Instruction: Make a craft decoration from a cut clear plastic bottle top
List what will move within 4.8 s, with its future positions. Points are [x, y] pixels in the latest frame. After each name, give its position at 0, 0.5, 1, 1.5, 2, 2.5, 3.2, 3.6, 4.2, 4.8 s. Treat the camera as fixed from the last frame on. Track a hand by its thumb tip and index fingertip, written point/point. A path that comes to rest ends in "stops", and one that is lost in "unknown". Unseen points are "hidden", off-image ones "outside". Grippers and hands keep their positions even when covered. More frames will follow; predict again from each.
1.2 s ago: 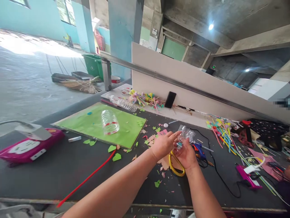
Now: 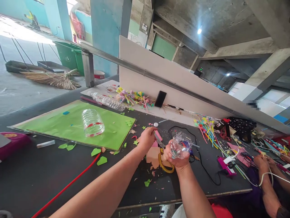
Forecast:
cut clear plastic bottle top: [179, 147] [186, 153] [175, 157] [174, 155] [174, 153] [173, 149] [170, 148] [174, 146] [180, 132] [173, 133]
left hand: [154, 132]/[158, 130] [170, 139]/[171, 139] [170, 144]/[167, 146] [167, 145]/[163, 145] [167, 142]/[163, 143] [167, 141]/[164, 142] [167, 140]/[164, 141] [169, 136]/[164, 139] [162, 136]/[165, 124] [163, 135]/[164, 133]
right hand: [189, 155]/[170, 144] [195, 159]/[172, 154] unknown

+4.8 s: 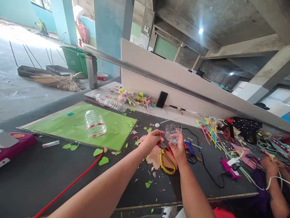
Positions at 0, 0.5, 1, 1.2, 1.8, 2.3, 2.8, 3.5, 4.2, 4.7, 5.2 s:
cut clear plastic bottle top: [174, 134] [170, 131] [167, 131] [169, 132] [170, 136] [170, 137] [170, 138] [170, 137] [167, 132] [169, 134] [170, 137]
left hand: [164, 136]/[165, 134] [172, 143]/[169, 138] [168, 141]/[167, 133] [165, 140]/[165, 132] [164, 141]/[168, 134] [162, 141]/[166, 133] [163, 140]/[166, 132] [162, 141]/[166, 133] [165, 140]/[163, 137] [164, 142]/[165, 136] [168, 148]/[168, 139]

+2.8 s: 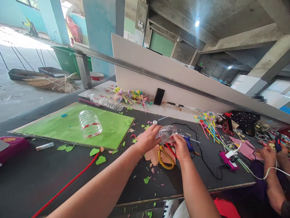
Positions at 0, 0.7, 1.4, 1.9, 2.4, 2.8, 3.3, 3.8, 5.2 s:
cut clear plastic bottle top: [167, 134] [167, 133] [164, 128] [166, 131] [167, 133] [165, 133] [171, 131] [170, 133] [164, 137]
left hand: [161, 136]/[163, 128] [159, 137]/[163, 129] [162, 136]/[160, 133] [161, 138]/[162, 133] [165, 144]/[165, 135] [166, 144]/[168, 134] [150, 132]/[155, 123] [152, 131]/[157, 126] [157, 125]/[155, 126]
right hand: [174, 135]/[171, 138] [174, 135]/[173, 138] [170, 137]/[169, 140] [177, 134]/[175, 136] [186, 134]/[182, 133] [167, 143]/[172, 126] [169, 139]/[173, 127] [168, 141]/[175, 127] [165, 146]/[167, 130]

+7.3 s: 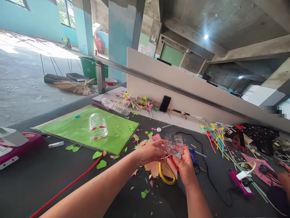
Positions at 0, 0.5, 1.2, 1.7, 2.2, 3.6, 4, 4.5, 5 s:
cut clear plastic bottle top: [174, 147] [176, 146] [189, 145] [184, 145] [176, 147] stops
left hand: [168, 154]/[170, 145] [156, 133]/[158, 126] [123, 118]/[120, 114] [142, 126]/[137, 118] [169, 156]/[173, 134] [170, 153]/[169, 154] [167, 152]/[167, 153] stops
right hand: [175, 155]/[179, 145] [174, 155]/[180, 147] [186, 151]/[189, 147] [184, 152]/[184, 147] [177, 155]/[176, 148] [182, 154]/[176, 148] [177, 156]/[176, 145] stops

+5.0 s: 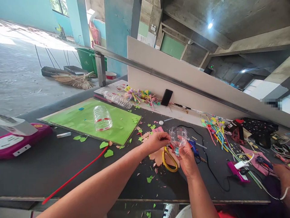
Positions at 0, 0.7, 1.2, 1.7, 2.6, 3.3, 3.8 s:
cut clear plastic bottle top: [178, 139] [179, 139] [179, 139] [178, 138] [174, 142] [161, 121] [153, 118]
left hand: [171, 143]/[170, 143] [170, 143]/[170, 144] [171, 143]/[170, 144] [170, 142]/[168, 142] [173, 153]/[173, 136] [162, 129]/[153, 108] [156, 123]/[147, 106]
right hand: [181, 147]/[179, 137] [181, 146]/[178, 137] [182, 144]/[177, 138] [181, 143]/[178, 137] [179, 151]/[180, 136] [178, 145]/[178, 135] [191, 141]/[191, 136]

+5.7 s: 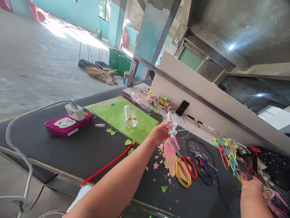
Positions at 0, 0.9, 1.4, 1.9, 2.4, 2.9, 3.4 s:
cut clear plastic bottle top: [171, 122] [176, 128] [176, 131] [180, 135] [179, 132] [181, 135] [194, 145]
left hand: [168, 124]/[173, 120] [173, 131]/[177, 123] [174, 135]/[179, 124] [179, 143]/[180, 124] [179, 139]/[178, 123] [180, 140]/[181, 126] [192, 154]/[195, 137]

